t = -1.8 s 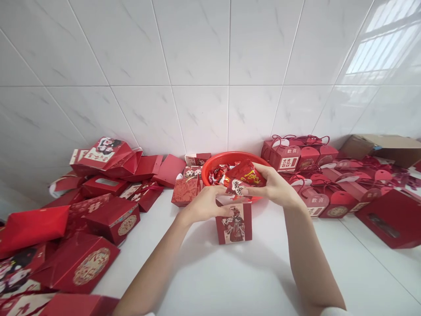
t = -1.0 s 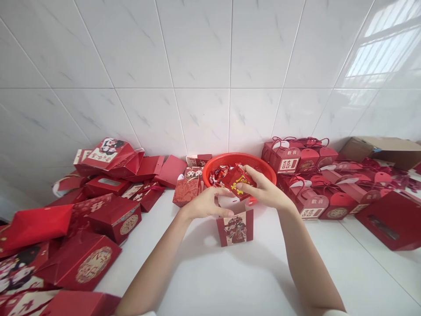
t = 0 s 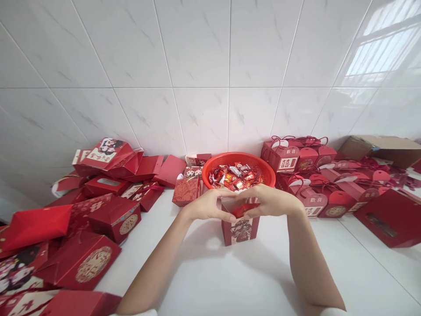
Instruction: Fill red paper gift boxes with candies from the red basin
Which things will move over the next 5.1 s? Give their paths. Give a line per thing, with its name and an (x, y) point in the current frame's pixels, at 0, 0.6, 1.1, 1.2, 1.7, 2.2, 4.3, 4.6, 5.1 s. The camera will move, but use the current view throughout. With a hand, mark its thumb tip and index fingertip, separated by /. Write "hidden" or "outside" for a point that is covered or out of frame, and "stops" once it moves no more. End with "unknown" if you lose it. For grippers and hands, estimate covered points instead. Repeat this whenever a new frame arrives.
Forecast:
red gift box with traditional couple picture: (240, 227) (240, 224) (238, 210) (241, 207) (243, 214) (304, 227) hidden (389, 228) (389, 228)
left hand: (236, 223)/(242, 196) (237, 218)/(244, 196) (227, 187)/(226, 173) (226, 185)/(223, 171) (232, 188)/(232, 182) (251, 219)/(258, 213) (117, 221)/(108, 224) (164, 189)/(160, 190) (165, 174)/(163, 175)
right hand: (245, 215)/(238, 210) (247, 202)/(238, 197) (246, 192)/(239, 174) (245, 188)/(243, 183) (256, 176)/(254, 186) (333, 216)/(331, 213) (238, 239)/(236, 244) (241, 236)/(235, 241) (243, 241)/(236, 246)

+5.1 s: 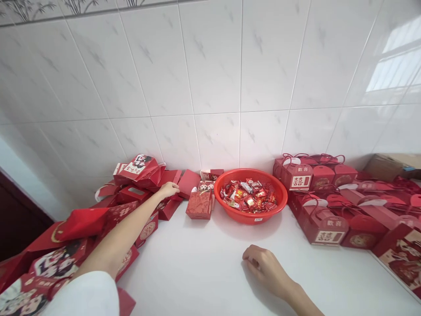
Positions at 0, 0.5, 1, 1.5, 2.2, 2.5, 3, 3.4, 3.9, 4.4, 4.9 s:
plain red gift box with window: (188, 183) (189, 176) (191, 166) (233, 241) (240, 251) (249, 259) (243, 246) (257, 253) (243, 246) stops
right hand: (253, 261)/(245, 265) (253, 261)/(245, 265) (251, 257)/(244, 257) (257, 239)/(254, 225) (257, 265)/(252, 232) (262, 235)/(253, 232) (264, 218)/(251, 219) (256, 205)/(254, 199) (252, 211)/(253, 208) (253, 185)/(257, 187) (256, 182)/(261, 184)

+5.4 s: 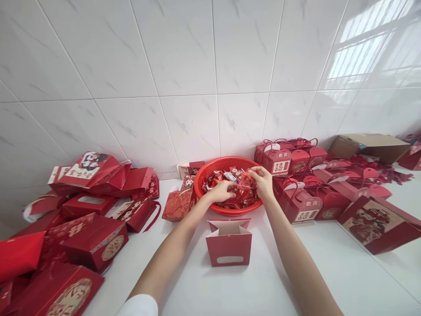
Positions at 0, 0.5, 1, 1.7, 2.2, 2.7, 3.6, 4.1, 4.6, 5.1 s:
handful of red wrapped candies: (250, 175) (253, 174) (239, 175) (238, 177) (241, 176) (239, 177) (238, 177) (251, 172) (255, 171) (255, 172)
left hand: (234, 196)/(240, 190) (231, 181)/(231, 172) (234, 181)/(233, 173) (233, 180)/(233, 174) (231, 180)/(230, 172) (229, 179)/(228, 171) (233, 177)/(238, 172) (232, 185)/(238, 179) (244, 194)/(247, 192) (239, 201)/(231, 199)
right hand: (248, 170)/(252, 171) (251, 169)/(255, 170) (241, 175)/(241, 170) (237, 181)/(240, 177) (239, 178)/(243, 176) (238, 179)/(242, 178) (239, 179)/(241, 175) (250, 168)/(252, 169) (256, 166)/(258, 169) (255, 167)/(257, 168)

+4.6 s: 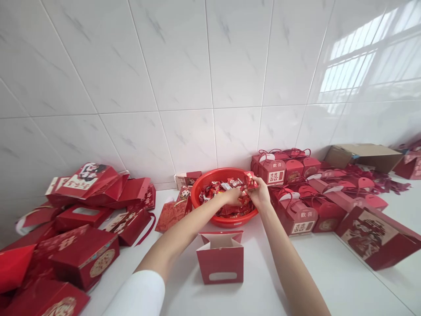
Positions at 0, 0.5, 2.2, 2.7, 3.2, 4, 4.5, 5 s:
plain red gift box with window: (221, 262) (221, 262) (221, 262) (221, 262) (221, 262) (221, 262) (223, 255) (228, 244)
handful of red wrapped candies: (251, 182) (250, 183) (268, 173) (255, 178) (253, 180) (248, 181) (242, 188) (231, 209)
small wrapped candy: hidden hidden hidden (226, 193) (231, 209) (209, 236) hidden hidden
left hand: (241, 205)/(244, 202) (235, 212)/(227, 210) unknown
right hand: (251, 177)/(253, 179) (250, 177)/(252, 179) (267, 172)/(267, 163) (254, 178)/(255, 168) (250, 180)/(251, 169) (247, 183)/(248, 172) (240, 191)/(238, 179) (226, 216)/(219, 204)

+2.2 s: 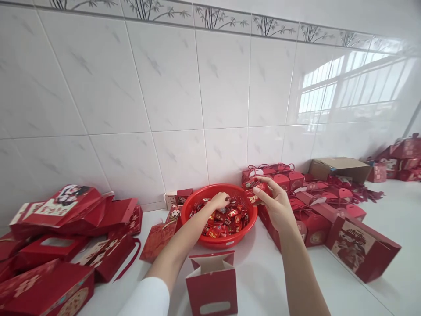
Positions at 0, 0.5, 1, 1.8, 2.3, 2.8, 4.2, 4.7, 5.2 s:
plain red gift box with window: (212, 288) (212, 288) (212, 288) (212, 288) (216, 282) (221, 269) (221, 265) (220, 261) (214, 267)
handful of red wrapped candies: (255, 190) (244, 195) (242, 197) (238, 199) (232, 206) (222, 228) hidden hidden hidden
small wrapped candy: hidden (218, 212) (223, 229) (201, 261) hidden hidden hidden hidden hidden
right hand: (254, 189)/(254, 179) (243, 195)/(244, 185) (239, 197)/(240, 187) (236, 200)/(238, 190) (230, 209)/(228, 197) (217, 236)/(210, 224) (226, 224)/(220, 221) (220, 231)/(213, 210) (216, 221)/(211, 222)

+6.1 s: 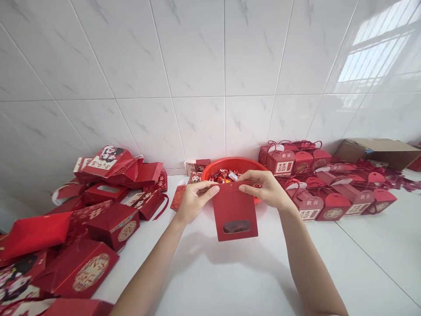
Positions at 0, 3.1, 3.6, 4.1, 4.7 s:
plain red gift box with window: (235, 212) (396, 218) stops
red gift box with bride and groom cartoon: (105, 162) hidden (108, 147) (190, 195) (230, 238)
right hand: (238, 186)/(237, 185) (275, 206)/(274, 211) (272, 208)/(272, 213) (273, 210)/(272, 214) (269, 208)/(268, 211)

